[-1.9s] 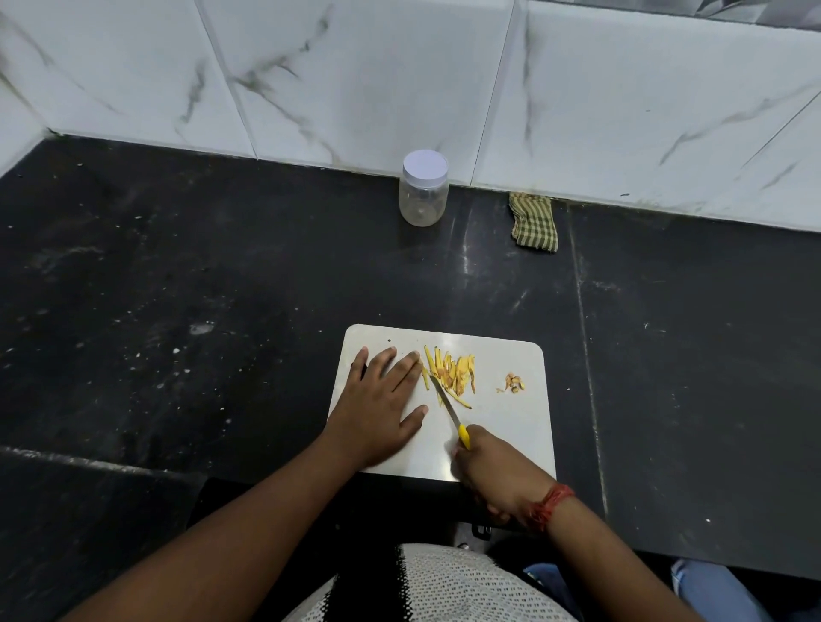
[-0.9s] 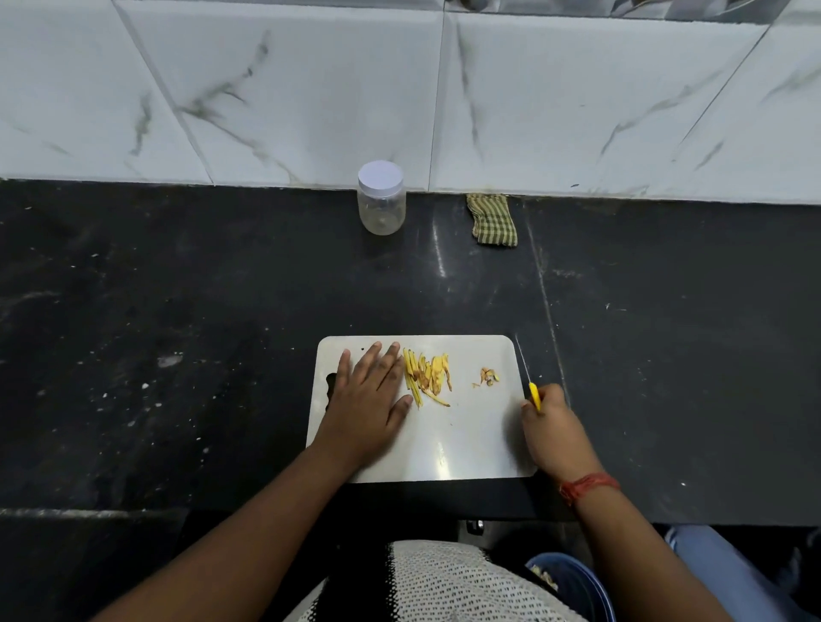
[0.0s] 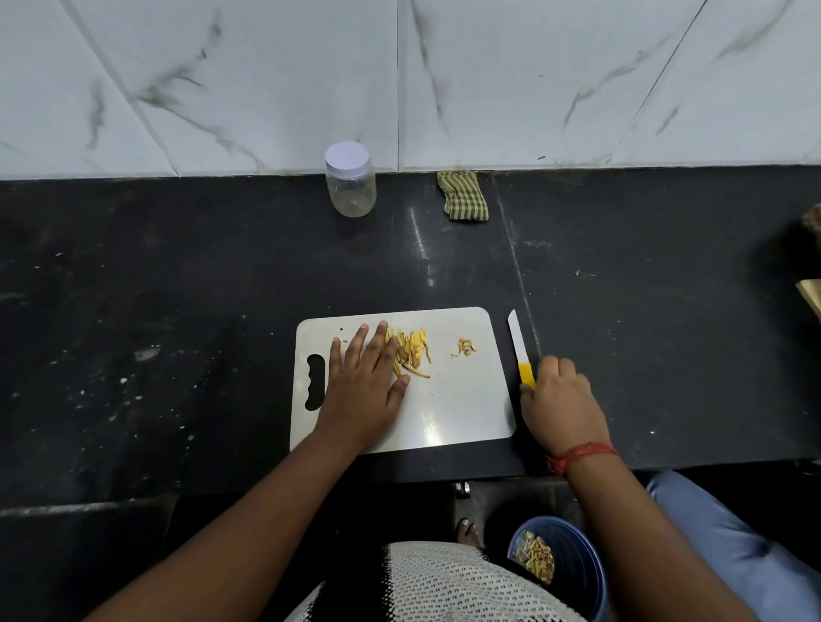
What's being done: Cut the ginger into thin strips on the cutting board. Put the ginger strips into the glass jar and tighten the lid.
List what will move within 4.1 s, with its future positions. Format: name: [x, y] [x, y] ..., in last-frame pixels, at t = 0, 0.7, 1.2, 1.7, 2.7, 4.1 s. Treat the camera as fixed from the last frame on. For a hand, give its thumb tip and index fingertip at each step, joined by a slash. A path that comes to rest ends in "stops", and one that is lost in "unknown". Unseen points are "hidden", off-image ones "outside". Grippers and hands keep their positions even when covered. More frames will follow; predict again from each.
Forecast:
yellow-handled knife: [525, 365] hidden hidden [427, 275] stops
clear glass jar: [351, 190] [351, 190] [351, 190] [350, 188] [353, 294] [335, 286]
pale lavender jar lid: [346, 158] [346, 158] [346, 158] [346, 155] [350, 255] [336, 253]
left hand: [403, 373]/[392, 337] [387, 336]/[367, 299] [349, 251]/[327, 218] [360, 205]/[321, 170] [373, 311]/[338, 263] [361, 317]/[336, 259]
right hand: [528, 389]/[544, 380] [435, 332]/[459, 290] [371, 240]/[400, 208] [354, 185]/[371, 157] [331, 258]/[353, 249] [336, 289]/[348, 261]

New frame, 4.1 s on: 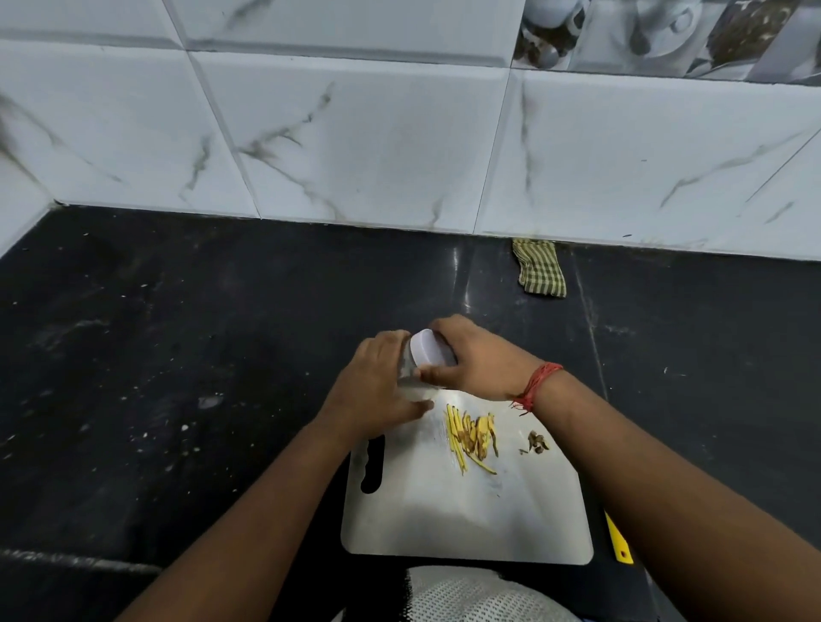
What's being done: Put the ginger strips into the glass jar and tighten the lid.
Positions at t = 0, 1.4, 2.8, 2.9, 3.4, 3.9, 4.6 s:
clear glass jar: [408, 363] [381, 396] [383, 397] [384, 396] [374, 403] [383, 396] [383, 396]
bunch of ginger strips: [472, 436] [463, 435] [446, 373] [423, 358] [361, 388] [379, 402] [380, 401]
left hand: [432, 402]/[413, 335] [405, 435]/[360, 364] [405, 431]/[367, 372] [406, 430]/[368, 371] [403, 431]/[362, 368] [404, 432]/[369, 373] [404, 432]/[369, 373]
right hand: [415, 375]/[426, 340] [472, 413]/[481, 395] [452, 373]/[448, 377] [426, 354]/[422, 355] [378, 379]/[364, 373] [411, 361]/[394, 360] [488, 446]/[482, 431]

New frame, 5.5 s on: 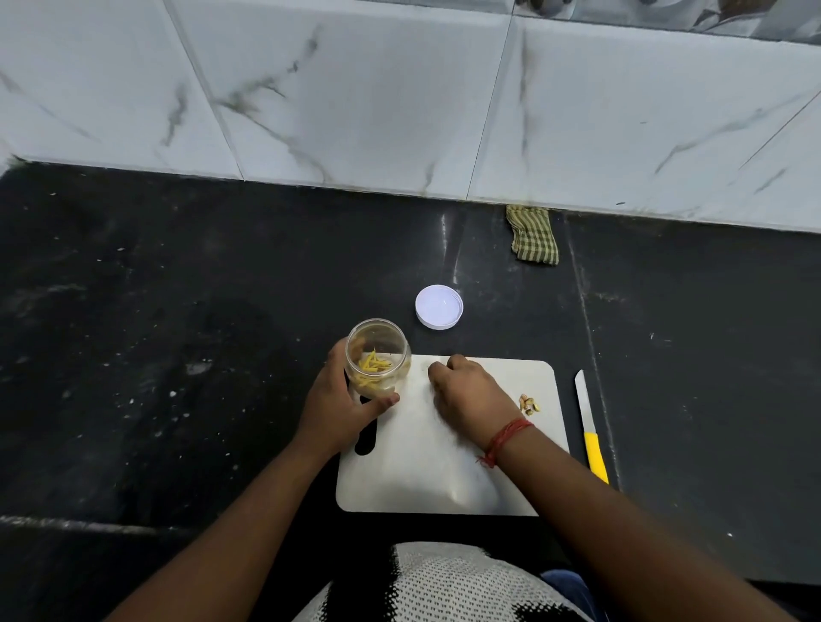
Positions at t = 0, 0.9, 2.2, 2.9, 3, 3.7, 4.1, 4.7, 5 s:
pinch of ginger strips: hidden [445, 398] [444, 390] [436, 388] [441, 378] [377, 347] hidden hidden hidden
pinch of ginger strips: hidden hidden hidden hidden hidden [448, 390] [448, 390] [440, 390] [424, 332]
right hand: [446, 387]/[440, 383] [386, 325]/[378, 318] [459, 395]/[442, 374] [450, 395]/[439, 392] [455, 383]/[443, 379] [380, 327]/[366, 328] [450, 361]/[448, 360] [456, 391]/[449, 389] [437, 336]/[439, 339]

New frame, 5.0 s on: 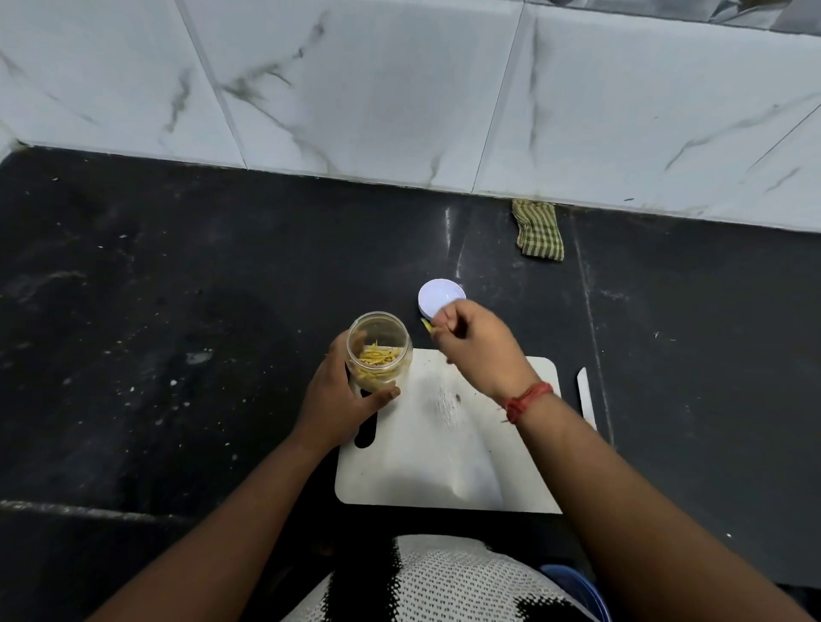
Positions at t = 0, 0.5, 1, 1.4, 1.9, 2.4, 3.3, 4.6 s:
pale lavender jar lid: [441, 298] [441, 298] [441, 298] [441, 298] [439, 301] [434, 300] [374, 337] [375, 341]
bunch of ginger strips: [378, 357] [378, 358] [378, 357] [378, 357] [377, 358] [378, 358] [366, 377] [374, 381]
right hand: [440, 330]/[441, 333] [454, 348]/[449, 353] [465, 397]/[458, 396] [415, 330]/[413, 326] [442, 298]/[447, 280] [431, 322]/[426, 276] [363, 375]/[378, 326] [379, 364]/[359, 302]

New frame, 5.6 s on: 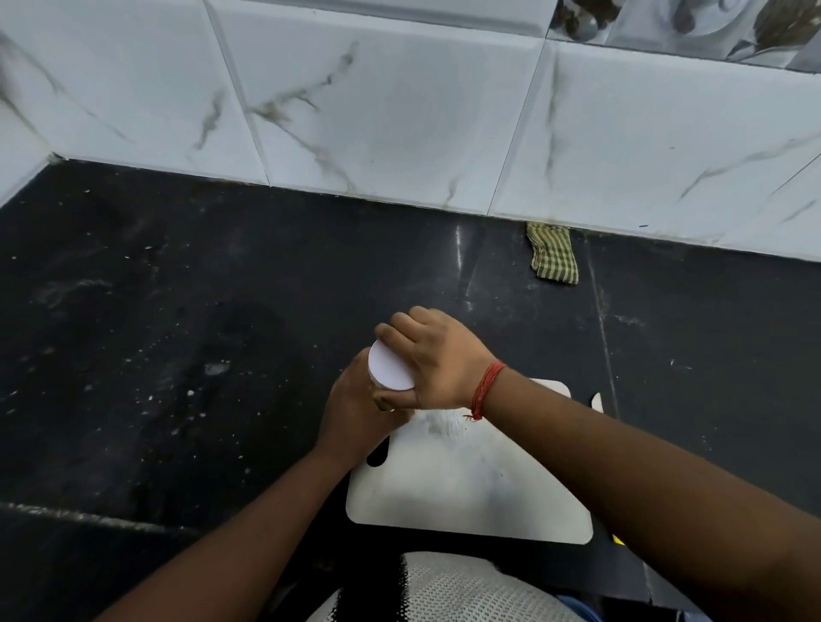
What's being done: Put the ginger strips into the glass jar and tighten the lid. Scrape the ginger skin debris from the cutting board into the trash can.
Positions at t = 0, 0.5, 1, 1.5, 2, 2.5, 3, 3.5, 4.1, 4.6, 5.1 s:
yellow-handled knife: [598, 405] [598, 405] [598, 405] [598, 405] [598, 405] [598, 405] [598, 405] [598, 405] [637, 476] [646, 459] [606, 524]
clear glass jar: [389, 387] [388, 385] [403, 379] [444, 278] [434, 219] stops
pale lavender jar lid: [394, 363] [393, 366] [407, 355] [450, 250] [438, 193] stops
steel cutting board: [470, 453] [470, 453] [470, 453] [470, 453] [470, 453] [470, 453] [470, 453] [470, 453] [475, 447] [479, 450] [534, 474]
bunch of ginger strips: hidden hidden [394, 396] [438, 288] [431, 229] stops
ginger skin scraps: [540, 427] [540, 427] [540, 427] [540, 427] [540, 427] [540, 427] [540, 427] [540, 427] [554, 428] [557, 428] [632, 476]
left hand: [414, 401]/[387, 346] [414, 394]/[385, 349] [418, 414]/[374, 343] [441, 297]/[426, 250] [431, 234]/[417, 195] [423, 294]/[395, 253] [385, 380]/[379, 346] [386, 413]/[368, 389] [385, 400]/[391, 402] [385, 399]/[396, 391] [451, 397]/[461, 386]
right hand: [375, 386]/[380, 329] [364, 378]/[390, 327] [406, 400]/[424, 349] [438, 283]/[464, 260] [428, 226]/[447, 215] [428, 286]/[460, 261] [436, 403]/[459, 366] [593, 462]/[599, 444] [607, 468]/[618, 457] [633, 457]/[624, 453] [583, 516]/[594, 487]

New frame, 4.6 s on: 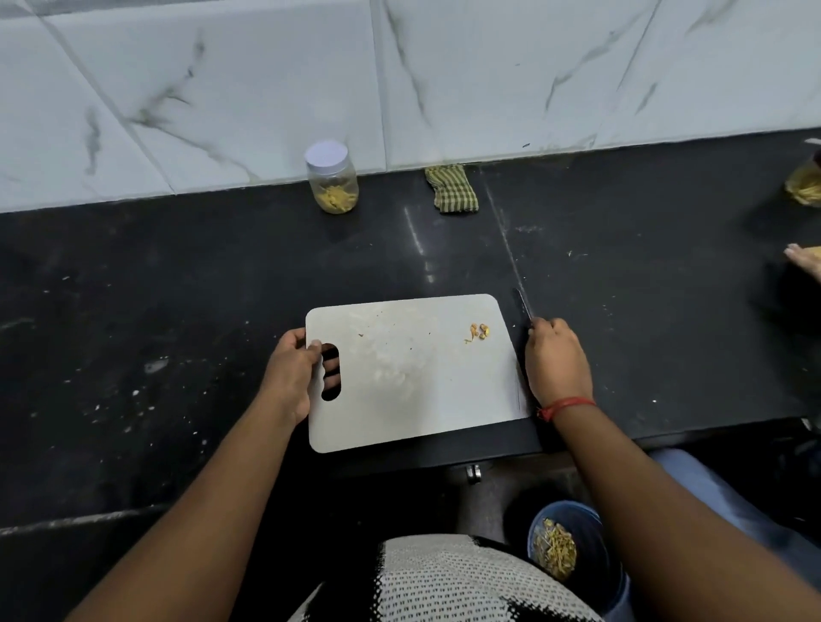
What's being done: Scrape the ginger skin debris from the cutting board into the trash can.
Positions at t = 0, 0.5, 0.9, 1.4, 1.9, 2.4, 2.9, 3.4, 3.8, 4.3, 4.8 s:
yellow-handled knife: [531, 321] [494, 368] [564, 457] [623, 556] [566, 574] [532, 541] [560, 540] [600, 573] [636, 609] [681, 594] [612, 413]
steel cutting board: [416, 371] [468, 377] [592, 475] [637, 553] [581, 566] [532, 536] [537, 527] [559, 543] [577, 554] [595, 500] [509, 355]
ginger skin scraps: [478, 332] [549, 353] [699, 477] [756, 577] [664, 586] [589, 537] [560, 523] hidden hidden hidden hidden
left hand: [315, 345]/[323, 336] [374, 327]/[381, 317] [508, 397]/[517, 386] [569, 473]/[578, 461] [523, 509]/[536, 502] [495, 506]/[506, 487] [524, 507]/[532, 491] [545, 515]/[556, 501] [574, 516]/[595, 512] [598, 431]/[621, 431] [447, 278]/[457, 276]
right hand: [542, 335]/[538, 336] [495, 384]/[501, 360] [556, 475]/[570, 455] [611, 565]/[617, 566] [557, 585]/[561, 586] [527, 557]/[530, 551] [554, 557]/[556, 549] [597, 583]/[603, 585] outside [671, 592]/[681, 592] [620, 399]/[618, 402]

